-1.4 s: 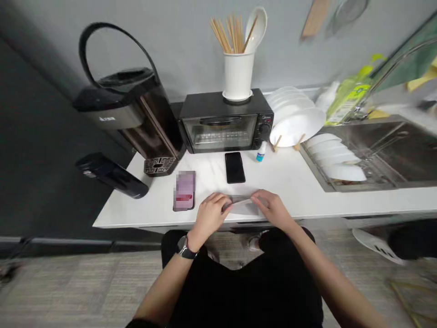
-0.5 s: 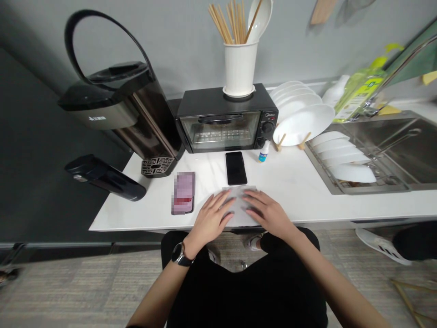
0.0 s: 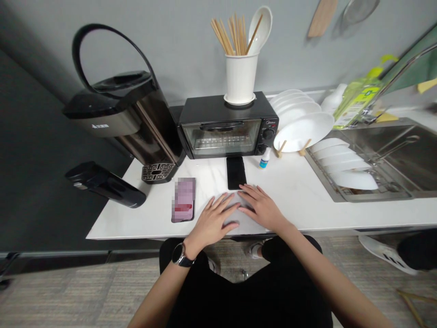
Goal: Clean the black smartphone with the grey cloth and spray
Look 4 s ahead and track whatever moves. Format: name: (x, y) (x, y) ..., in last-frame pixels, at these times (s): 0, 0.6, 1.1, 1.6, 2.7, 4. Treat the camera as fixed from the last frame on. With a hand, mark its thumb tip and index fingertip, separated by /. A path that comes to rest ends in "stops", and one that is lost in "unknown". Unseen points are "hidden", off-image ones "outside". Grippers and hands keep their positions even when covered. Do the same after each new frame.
small white spray bottle: (265, 159) (267, 157) (259, 230) (306, 238) (258, 195) (255, 202)
left hand: (237, 224)/(240, 204) (240, 224)/(244, 203) (263, 234)/(246, 228) (218, 224)/(206, 238) (223, 210)/(216, 221) (224, 209)/(216, 221)
right hand: (240, 207)/(237, 193) (259, 157)/(264, 151) (256, 236)/(259, 234) (292, 243)/(295, 247) (254, 202)/(247, 186) (258, 202)/(246, 201)

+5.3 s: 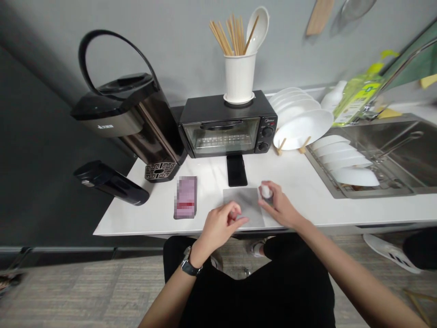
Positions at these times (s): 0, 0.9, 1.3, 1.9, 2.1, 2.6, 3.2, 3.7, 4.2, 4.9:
grey cleaning cloth: (244, 206) (242, 209) (243, 208) (241, 211) (240, 212) (244, 208) (239, 195) stops
small white spray bottle: (266, 192) (268, 159) stops
black smartphone: (236, 169) (236, 169) (236, 169) (237, 168) (236, 167) (235, 168) (258, 215) (257, 218) (261, 218) (239, 176)
translucent black-edged phone case: hidden hidden hidden hidden hidden hidden hidden hidden (263, 195) (267, 215)
left hand: (246, 219)/(239, 217) (233, 227)/(237, 211) (236, 213)/(237, 195) (246, 189)/(241, 172) (249, 184)/(244, 172) (228, 182)/(226, 162) (245, 226)/(248, 201) (248, 231)/(246, 199) (258, 236)/(246, 197) (243, 192)/(231, 164)
right hand: (260, 200)/(259, 184) (257, 222)/(250, 209) (254, 206)/(248, 196) (250, 200)/(244, 190) (251, 201)/(245, 193) (255, 197)/(251, 190) (269, 192)/(260, 199) (274, 195)/(256, 200) (277, 199)/(259, 194) (294, 206)/(286, 202)

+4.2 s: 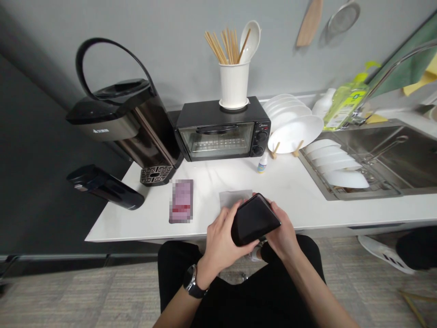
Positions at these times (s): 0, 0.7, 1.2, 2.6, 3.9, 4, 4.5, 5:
grey cleaning cloth: (231, 198) (231, 198) (231, 198) (253, 200) (257, 201) (252, 200) (256, 201) (253, 205)
black smartphone: (255, 220) (234, 178) (240, 174) (233, 176) stops
translucent black-edged phone case: (258, 197) (263, 217) (264, 209) (241, 207) stops
left hand: (253, 239)/(241, 199) (238, 195)/(226, 167) (237, 185)/(238, 167) (238, 220)/(232, 191) stops
right hand: (271, 201)/(254, 196) (288, 208)/(281, 204) (278, 206)/(279, 197) (251, 215)/(249, 203) (256, 222)/(254, 204) (240, 223)/(242, 204) (257, 220)/(254, 204) (256, 222)/(250, 210)

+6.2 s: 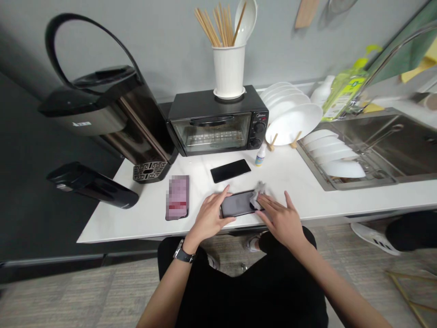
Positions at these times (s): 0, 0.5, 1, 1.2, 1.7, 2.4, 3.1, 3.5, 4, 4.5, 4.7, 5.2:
grey cleaning cloth: (257, 194) (247, 202) (230, 201) (258, 196) (244, 202) (258, 197) (257, 194) (245, 201) (229, 201) (231, 197) (246, 202) (230, 202)
right hand: (255, 214)/(253, 200) (249, 221)/(245, 210) (229, 228)/(224, 215) (259, 215)/(254, 203) (245, 223)/(239, 212) (254, 217)/(249, 204) (251, 216)/(251, 197) (243, 227)/(239, 212) (220, 237)/(222, 216) (214, 236)/(218, 212) (246, 226)/(242, 211) (227, 235)/(225, 216)

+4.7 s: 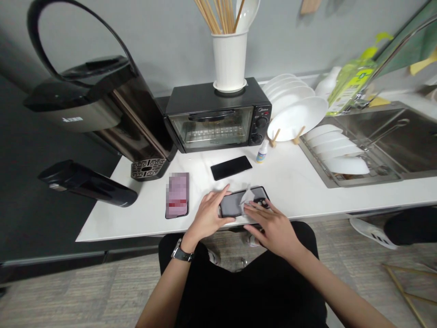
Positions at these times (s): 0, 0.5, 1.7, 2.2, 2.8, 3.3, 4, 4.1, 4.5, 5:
grey cleaning cloth: (247, 200) (231, 200) (236, 197) (234, 192) (238, 192) (257, 192) (234, 197) (238, 201) (240, 197) (238, 197)
translucent black-edged phone case: (240, 203) (248, 200) (251, 200) (251, 199) (249, 199) (242, 203) (251, 202) (251, 203) (252, 200) (251, 199)
right hand: (248, 224)/(243, 209) (228, 234)/(226, 214) (222, 231)/(222, 211) (226, 222)/(227, 205) (225, 221)/(231, 201) (240, 216)/(244, 197) (220, 229)/(222, 211) (233, 230)/(230, 215) (224, 227)/(227, 206) (226, 227)/(229, 205)

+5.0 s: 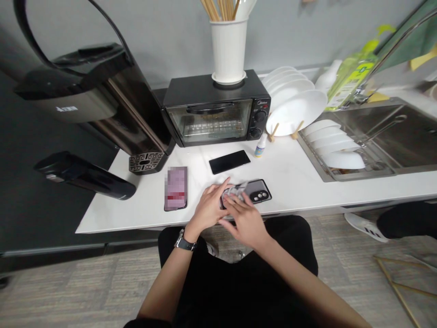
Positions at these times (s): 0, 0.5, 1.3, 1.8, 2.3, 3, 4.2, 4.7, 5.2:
grey cleaning cloth: (236, 190) (236, 193) (246, 190) (231, 188) (244, 193) (243, 191) (256, 189) (256, 190) (252, 196)
translucent black-edged phone case: (249, 192) (249, 192) (235, 198) (251, 192) (245, 195) (247, 196) (239, 197) stops
right hand: (224, 219)/(227, 198) (222, 219)/(225, 200) (244, 207)/(239, 191) (224, 219)/(218, 203) (244, 226)/(234, 207) (231, 221)/(229, 196) (246, 211)/(245, 190) (255, 210)/(250, 191) (254, 217)/(246, 200)

